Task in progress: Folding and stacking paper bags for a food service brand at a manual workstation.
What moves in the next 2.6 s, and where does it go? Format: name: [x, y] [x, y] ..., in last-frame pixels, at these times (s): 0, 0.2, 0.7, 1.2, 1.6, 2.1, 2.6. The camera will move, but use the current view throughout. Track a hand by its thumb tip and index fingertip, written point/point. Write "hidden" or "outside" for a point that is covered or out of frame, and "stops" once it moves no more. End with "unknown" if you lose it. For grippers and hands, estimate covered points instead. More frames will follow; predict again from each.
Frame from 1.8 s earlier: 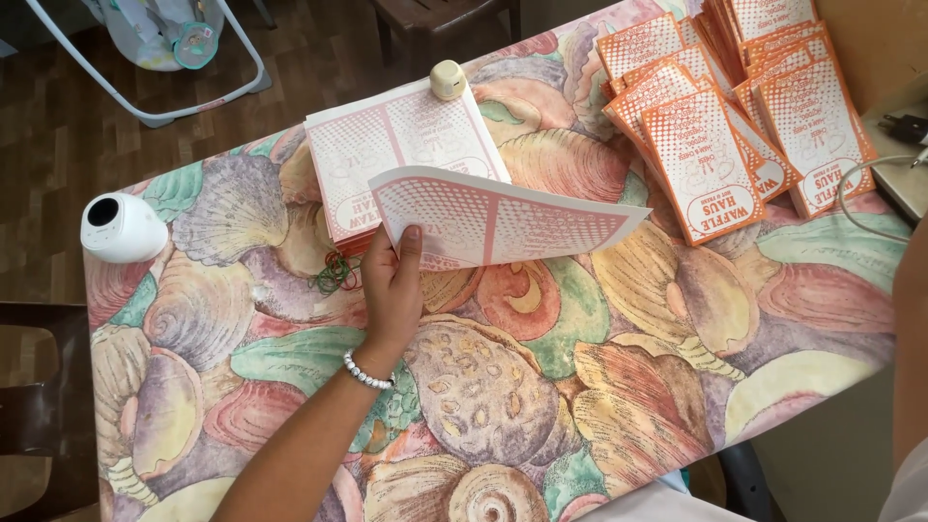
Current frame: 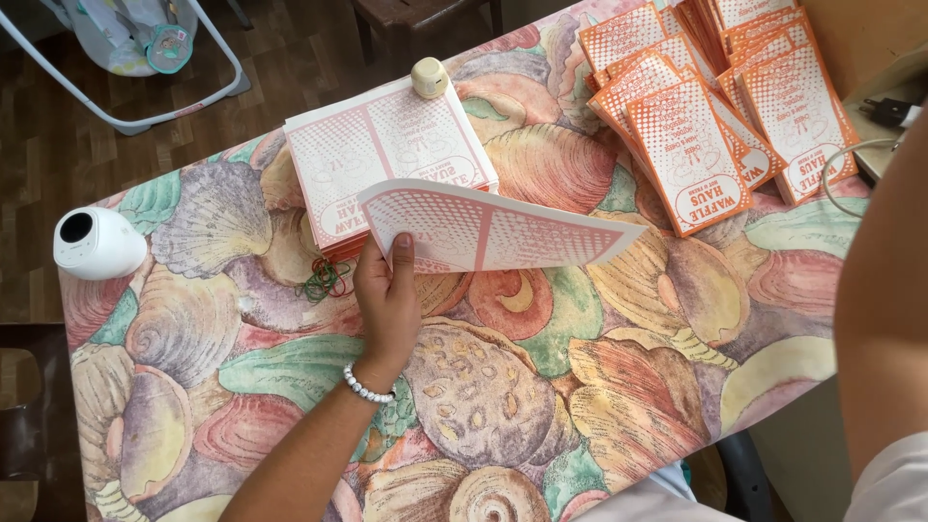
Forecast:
printed paper bag sheet: [484, 232] [478, 225] [498, 210] [501, 223] [498, 221] [489, 218] [476, 233]
left hand: [401, 236]/[413, 229] [398, 238]/[409, 235] [405, 235]/[416, 237] [401, 237]/[416, 242] [403, 243]/[421, 243] [403, 241]/[416, 254] [401, 245]/[412, 265]

